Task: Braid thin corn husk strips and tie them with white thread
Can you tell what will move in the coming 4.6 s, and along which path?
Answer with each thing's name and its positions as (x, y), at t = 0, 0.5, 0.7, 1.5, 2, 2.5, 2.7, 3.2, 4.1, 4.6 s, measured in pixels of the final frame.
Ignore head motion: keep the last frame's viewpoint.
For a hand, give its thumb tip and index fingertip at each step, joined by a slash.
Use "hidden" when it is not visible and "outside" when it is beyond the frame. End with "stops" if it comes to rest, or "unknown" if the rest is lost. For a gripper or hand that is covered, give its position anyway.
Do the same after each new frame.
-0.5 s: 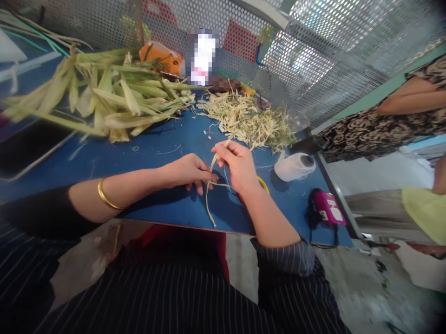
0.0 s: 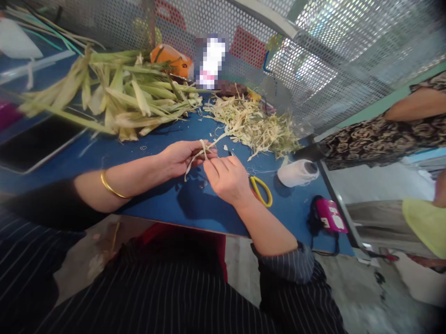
thin corn husk strips braid: (205, 149) (206, 149) (209, 150) (215, 153) (207, 144) (218, 155) (219, 158) (215, 149) (212, 148) (214, 155)
left hand: (209, 144)/(212, 146) (211, 145)/(213, 147) (218, 151)/(218, 152) (216, 155)/(224, 152) (212, 143)/(211, 146) (220, 161)/(219, 160) (221, 163)/(223, 164) (218, 152)/(216, 154) (217, 149)/(215, 151) (218, 155)/(215, 157)
right hand: (208, 167)/(207, 167) (203, 168)/(197, 163) (203, 167)/(199, 168) (221, 151)/(224, 157) (218, 159)/(214, 154) (225, 150)/(219, 152) (226, 149)/(224, 155) (233, 145)/(233, 145) (231, 145)/(227, 144) (226, 149)/(225, 155)

